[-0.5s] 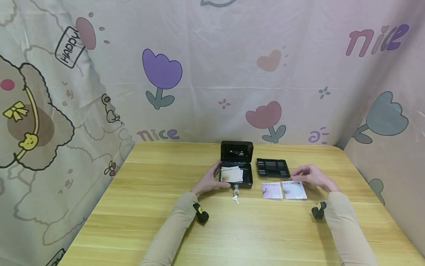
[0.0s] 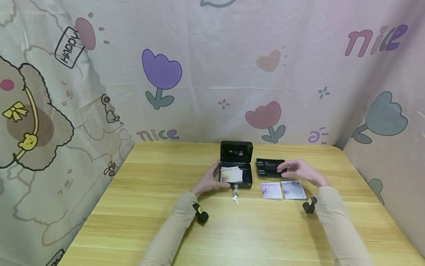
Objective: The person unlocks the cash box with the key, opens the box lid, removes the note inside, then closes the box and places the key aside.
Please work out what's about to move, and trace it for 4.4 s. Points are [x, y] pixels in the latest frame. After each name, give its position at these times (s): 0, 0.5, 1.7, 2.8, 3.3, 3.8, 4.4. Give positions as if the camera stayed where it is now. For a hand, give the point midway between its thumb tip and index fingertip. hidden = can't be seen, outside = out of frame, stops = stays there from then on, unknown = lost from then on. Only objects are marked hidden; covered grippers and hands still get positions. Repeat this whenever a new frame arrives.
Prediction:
right hand: [277, 174] [257, 172] [233, 171] [230, 174] stops

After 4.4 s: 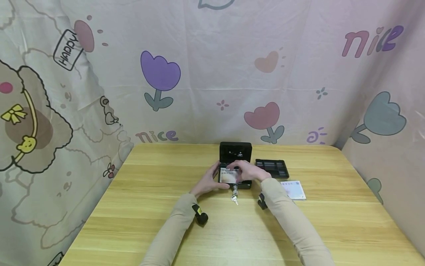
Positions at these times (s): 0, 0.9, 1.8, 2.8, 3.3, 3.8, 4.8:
orange banknote: [230, 176] [232, 176] [232, 173] [245, 168] [261, 172] [284, 174] [312, 182]
right hand: [228, 177] [228, 175] [228, 167] [240, 161] [256, 165] [280, 166] [308, 175]

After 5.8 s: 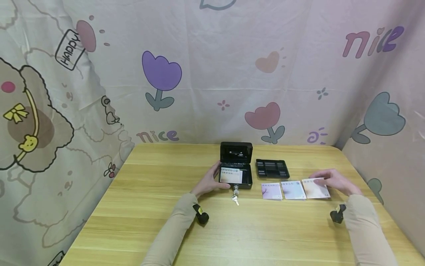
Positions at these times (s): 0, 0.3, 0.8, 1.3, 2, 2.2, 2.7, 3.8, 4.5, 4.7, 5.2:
right hand: [311, 182] [311, 181] [311, 179] [304, 172] [286, 164] [277, 164] [257, 165] [231, 171] [228, 175] stops

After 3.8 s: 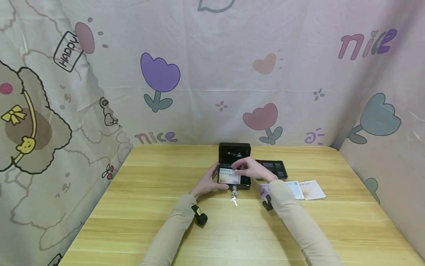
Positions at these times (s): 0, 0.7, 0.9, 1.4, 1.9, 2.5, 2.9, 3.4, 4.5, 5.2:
orange banknote: [230, 177] [230, 177] [230, 177] [230, 177] [230, 177] [230, 177] [231, 175] [235, 170] [266, 174] [300, 177]
right hand: [230, 172] [227, 176] [226, 176] [226, 176] [226, 175] [225, 174] [228, 170] [230, 164] [262, 165] [297, 169]

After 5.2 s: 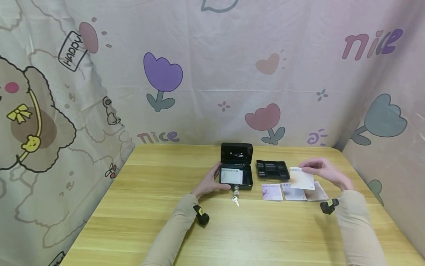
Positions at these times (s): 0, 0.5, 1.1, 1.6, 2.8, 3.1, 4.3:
orange banknote: [302, 178] [324, 182] [335, 185] [335, 187] stops
right hand: [300, 170] [321, 173] [332, 177] [333, 178] [320, 170] [305, 166] [251, 167]

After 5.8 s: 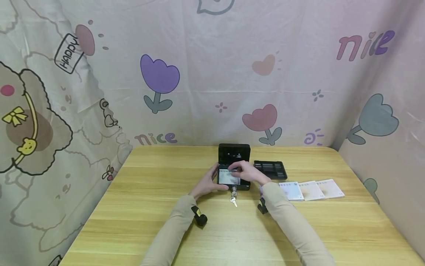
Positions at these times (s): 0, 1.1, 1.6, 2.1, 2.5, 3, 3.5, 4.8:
pale green banknote: [229, 177] [229, 177] [229, 177] [230, 178] [231, 177] [231, 177] [231, 175] [241, 178]
right hand: [226, 174] [224, 175] [224, 175] [224, 174] [224, 174] [224, 174] [224, 169] [235, 169]

